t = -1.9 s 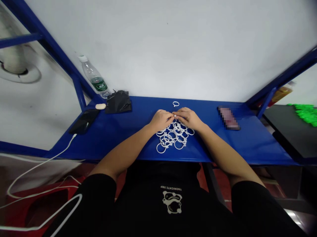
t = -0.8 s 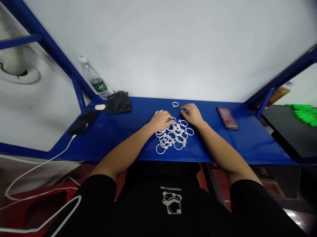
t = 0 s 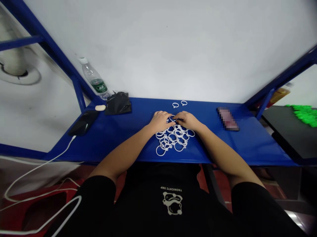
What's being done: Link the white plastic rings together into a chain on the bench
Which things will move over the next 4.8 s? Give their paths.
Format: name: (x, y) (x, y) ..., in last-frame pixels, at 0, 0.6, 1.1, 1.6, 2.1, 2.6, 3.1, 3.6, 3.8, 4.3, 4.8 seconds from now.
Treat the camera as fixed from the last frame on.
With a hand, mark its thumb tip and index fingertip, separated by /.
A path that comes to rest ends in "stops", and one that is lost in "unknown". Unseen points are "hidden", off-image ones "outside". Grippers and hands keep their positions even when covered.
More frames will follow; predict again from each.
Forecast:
white plastic ring: (172, 118) (174, 115) (174, 116) (177, 112) (173, 115) (175, 119) (173, 114) (179, 111) (179, 112) (177, 108) (177, 108)
white plastic ring: hidden hidden hidden hidden hidden hidden hidden hidden (187, 125) (187, 124) (185, 118)
left hand: (174, 123)/(172, 117) (172, 116)/(172, 118) (172, 118)/(173, 118) (171, 119)/(171, 117) (171, 114)/(173, 113) (175, 117)/(173, 117) (172, 113)/(172, 113) (172, 117)/(172, 113) (174, 120)/(173, 118) (175, 123)/(176, 122) (175, 122)/(176, 120)
right hand: (177, 120)/(172, 120) (176, 117)/(173, 116) (175, 119)/(174, 118) (176, 117)/(176, 116) (174, 119)/(173, 117) (175, 117)/(175, 118) (174, 117)/(174, 115) (181, 115)/(179, 115) (183, 114)/(179, 112) (183, 118)/(184, 118) (181, 118)/(183, 120)

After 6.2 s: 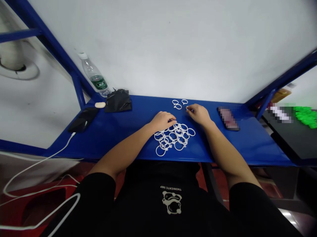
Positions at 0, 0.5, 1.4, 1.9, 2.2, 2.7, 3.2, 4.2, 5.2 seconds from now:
white plastic ring: hidden (174, 125) (175, 116) (176, 115) (175, 113) (180, 111) (181, 109) stops
white plastic ring: hidden hidden hidden hidden hidden hidden (175, 123) (176, 114) (164, 110)
left hand: (176, 121)/(176, 121) (173, 124)/(175, 125) (175, 115)/(175, 115) (175, 115)/(174, 116) (174, 114)/(174, 115) (178, 126)/(177, 124) (175, 123)/(176, 122) (175, 115)/(177, 116) (166, 111)/(163, 108)
right hand: (188, 110)/(186, 109) (184, 112)/(183, 112) (179, 115)/(177, 116) (178, 116)/(176, 117) (178, 114)/(177, 115) (183, 113)/(180, 111) (180, 115)/(177, 114) (177, 115)/(177, 117) (184, 115)/(181, 115)

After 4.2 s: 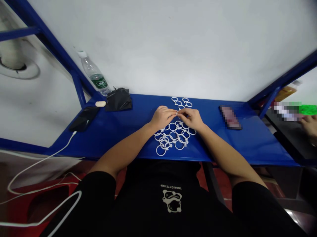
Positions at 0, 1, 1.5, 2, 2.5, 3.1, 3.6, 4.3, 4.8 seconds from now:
white plastic ring: (177, 113) (164, 109) (165, 102) stops
white plastic ring: hidden hidden (179, 124) (180, 115) (177, 114) (176, 116) (169, 105) stops
white plastic ring: hidden hidden hidden hidden hidden hidden (179, 124) (178, 122) (179, 117)
left hand: (176, 114)/(177, 115) (166, 110)/(164, 107) (171, 111)/(171, 110) (177, 118)/(177, 116) (176, 114)/(176, 114) (176, 116)/(174, 118) (168, 113)/(166, 115) (173, 114)/(172, 112) (176, 116)/(177, 116)
right hand: (177, 114)/(178, 115) (184, 114)/(182, 114) (181, 123)/(180, 123) (180, 115)/(179, 115) (179, 115)/(176, 116) (178, 116)/(174, 116) (178, 113)/(173, 112) (178, 122)/(176, 122) (181, 115)/(181, 116)

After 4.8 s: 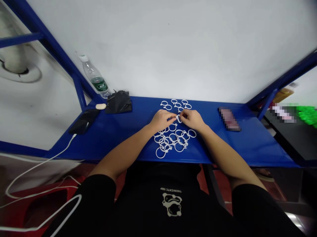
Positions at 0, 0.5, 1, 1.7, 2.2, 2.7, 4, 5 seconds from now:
white plastic ring: (178, 118) (175, 121) (173, 115) (175, 111) stops
white plastic ring: (172, 127) (172, 127) (172, 127) (172, 127) (174, 126) (177, 120) (176, 114) hidden
white plastic ring: hidden hidden hidden hidden hidden (164, 130) (164, 130) (171, 118)
left hand: (175, 118)/(176, 118) (173, 117)/(174, 118) (171, 114)/(172, 115) (173, 119)/(172, 119) (171, 120)/(173, 121) (174, 115)/(176, 119) (167, 120)/(170, 121) (171, 116)/(172, 116)
right hand: (180, 117)/(180, 118) (176, 118)/(175, 119) (177, 115)/(174, 113) (178, 119)/(177, 117) (174, 126)/(175, 125) (177, 117)/(174, 117) (178, 113)/(177, 113) (175, 118)/(174, 118)

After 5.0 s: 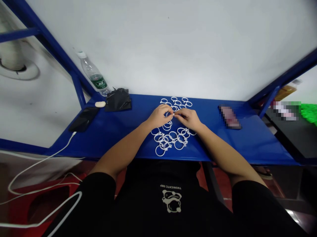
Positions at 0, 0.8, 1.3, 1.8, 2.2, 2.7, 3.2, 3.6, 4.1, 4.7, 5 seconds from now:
white plastic ring: (171, 115) (179, 108) (183, 107) (183, 107) (183, 107) (183, 107) (183, 107) (183, 107) (183, 107) hidden hidden
white plastic ring: hidden (169, 123) (169, 122) (171, 115) (171, 114) (173, 115) (173, 115) (174, 116) (176, 115) (179, 110) (178, 109)
left hand: (172, 114)/(172, 114) (172, 113)/(174, 110) (169, 119)/(170, 121) (170, 111)/(172, 110) (173, 115)/(170, 115) (174, 119)/(175, 112) (174, 117)/(175, 108) (175, 116)/(173, 116) (175, 117)/(176, 116) (170, 120)/(169, 117) (169, 120)/(170, 120)
right hand: (175, 116)/(174, 115) (182, 108)/(181, 108) (182, 109)/(180, 109) (173, 120)/(173, 115) (178, 115)/(175, 116) (174, 117)/(174, 117) (177, 115)/(172, 114) (177, 116)/(175, 115) (177, 116)/(177, 117) (181, 109)/(180, 109) (175, 118)/(174, 117)

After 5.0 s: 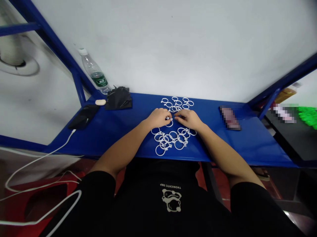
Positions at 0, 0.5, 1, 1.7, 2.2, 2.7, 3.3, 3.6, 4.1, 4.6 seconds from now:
white plastic ring: (169, 120) (174, 114) (177, 114) (182, 108) (183, 108) hidden hidden hidden hidden hidden
white plastic ring: (169, 123) (169, 123) (169, 123) (169, 123) (171, 116) (175, 116) (177, 110) (183, 109) stops
white plastic ring: (155, 130) (155, 130) (155, 130) (155, 130) (155, 130) (155, 130) (155, 130) (155, 130) (166, 116) (172, 118)
left hand: (170, 119)/(171, 119) (174, 114)/(175, 111) (176, 113)/(177, 111) (174, 114)/(174, 111) (172, 117)/(174, 116) (175, 115)/(176, 116) (173, 111)/(176, 109) (161, 124)/(162, 119) (163, 114)/(165, 114) (171, 114)/(172, 115)
right hand: (176, 118)/(174, 117) (175, 117)/(173, 115) (177, 115)/(176, 115) (184, 107)/(182, 105) (177, 118)/(173, 115) (176, 117)/(177, 117) (178, 110)/(178, 111) (184, 108)/(184, 107) (176, 116)/(174, 113) (174, 116)/(174, 116)

